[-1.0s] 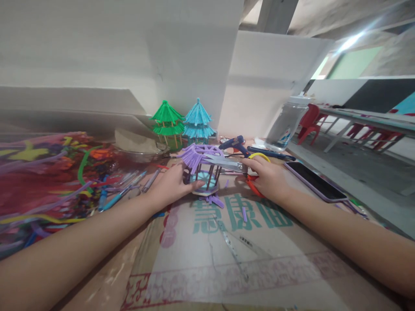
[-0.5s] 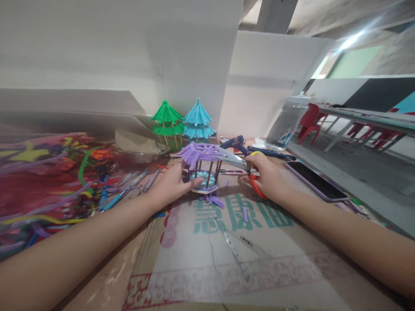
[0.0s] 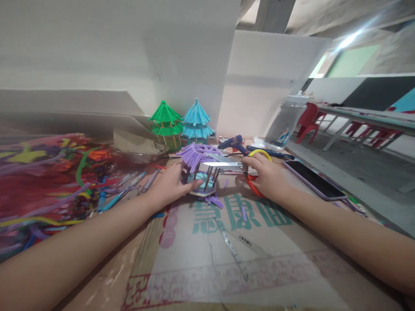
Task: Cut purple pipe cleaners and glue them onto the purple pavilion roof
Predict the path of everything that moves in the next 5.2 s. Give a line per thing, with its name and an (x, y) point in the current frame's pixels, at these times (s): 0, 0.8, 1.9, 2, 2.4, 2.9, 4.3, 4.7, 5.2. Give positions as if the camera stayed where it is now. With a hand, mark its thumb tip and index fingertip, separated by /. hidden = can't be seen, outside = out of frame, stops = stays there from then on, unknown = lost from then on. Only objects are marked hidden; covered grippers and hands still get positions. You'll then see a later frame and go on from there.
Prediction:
purple pipe cleaner pavilion: (202, 168) (202, 168) (198, 163) (198, 163) (198, 162) (197, 162) hidden (197, 162) (197, 161)
left hand: (200, 180)/(193, 170) (199, 179)/(193, 169) (202, 179)/(197, 160) (202, 179)/(196, 161) (201, 176)/(198, 160) (201, 176)/(196, 165) unknown

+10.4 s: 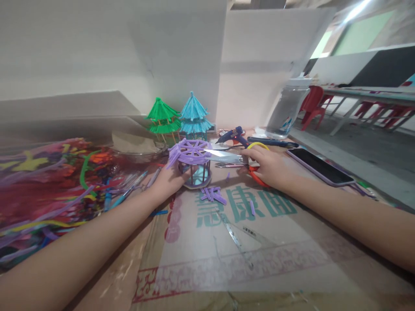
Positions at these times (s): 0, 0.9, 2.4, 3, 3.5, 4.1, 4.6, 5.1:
left hand: (198, 165)/(195, 149) (196, 169)/(195, 153) (197, 169)/(195, 153) (197, 171)/(195, 155) (197, 170)/(198, 153) (197, 171)/(197, 158) (199, 176)/(197, 157) unknown

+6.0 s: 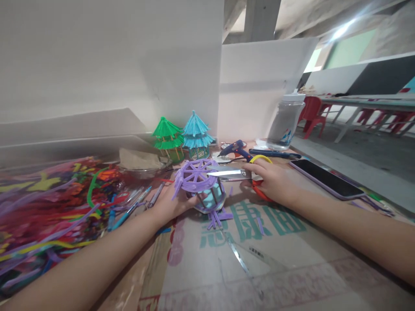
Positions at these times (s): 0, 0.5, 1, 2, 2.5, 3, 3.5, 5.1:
scissors with yellow and red handles: (246, 174) (246, 174) (245, 174) (246, 176) (246, 176) (249, 175) (280, 177) (258, 174)
left hand: (204, 193)/(204, 179) (205, 191)/(205, 176) (203, 192)/(202, 175) (204, 195)/(202, 171) (204, 195)/(201, 171) (203, 189)/(201, 171) (200, 186)/(197, 167) (200, 194)/(199, 176)
right hand: (243, 180)/(241, 170) (244, 181)/(240, 168) (242, 182)/(240, 170) (243, 183)/(241, 171) (243, 182)/(241, 172) (243, 182)/(242, 170) (277, 185)/(268, 169) (231, 149)/(231, 147)

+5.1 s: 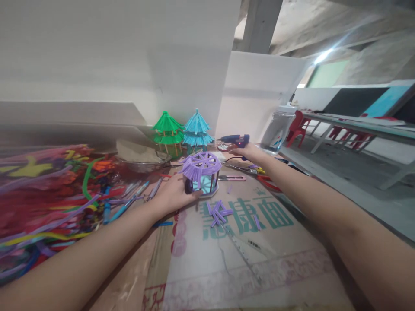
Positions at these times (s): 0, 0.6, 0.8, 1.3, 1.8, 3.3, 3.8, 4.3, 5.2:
dark blue hot glue gun: (237, 140) (245, 180) (249, 184) (247, 185) (247, 185) (252, 182) (254, 180) (253, 183) (252, 185)
left hand: (201, 189)/(199, 173) (199, 187)/(196, 169) (201, 189)/(197, 175) (202, 189)/(195, 179) (202, 188)/(195, 177) (201, 190)/(191, 190) (201, 190)/(198, 181) (200, 189)/(199, 177) (201, 189)/(200, 173)
right hand: (231, 149)/(230, 147) (235, 188)/(230, 185) (237, 193)/(237, 192) (233, 194)/(234, 193) (231, 191)/(238, 191) (234, 188)/(242, 191) (235, 188)/(244, 190) (234, 191)/(236, 192) (231, 194)/(238, 193)

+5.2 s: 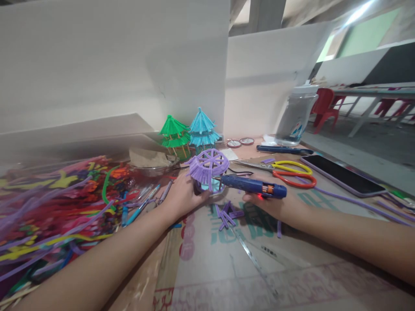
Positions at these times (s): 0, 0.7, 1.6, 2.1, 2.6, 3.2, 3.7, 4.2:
dark blue hot glue gun: (255, 187) (258, 180) (269, 131) (239, 141) stops
short purple pipe cleaner piece: (240, 189) (240, 189) (240, 189) (240, 189) (240, 189) (233, 183) (226, 176) (225, 172)
left hand: (209, 190)/(207, 174) (208, 190)/(208, 176) (207, 187)/(206, 173) (206, 188)/(205, 174) (206, 187)/(205, 171) (209, 186)/(207, 170) (205, 183)/(204, 174) (204, 183)/(203, 173)
right hand: (238, 196)/(247, 194) (239, 190)/(249, 191) (258, 146)/(255, 144) (240, 148)/(239, 146) (251, 153)/(249, 150) (242, 187)/(241, 191) (223, 175)/(223, 174) (223, 176)/(224, 174)

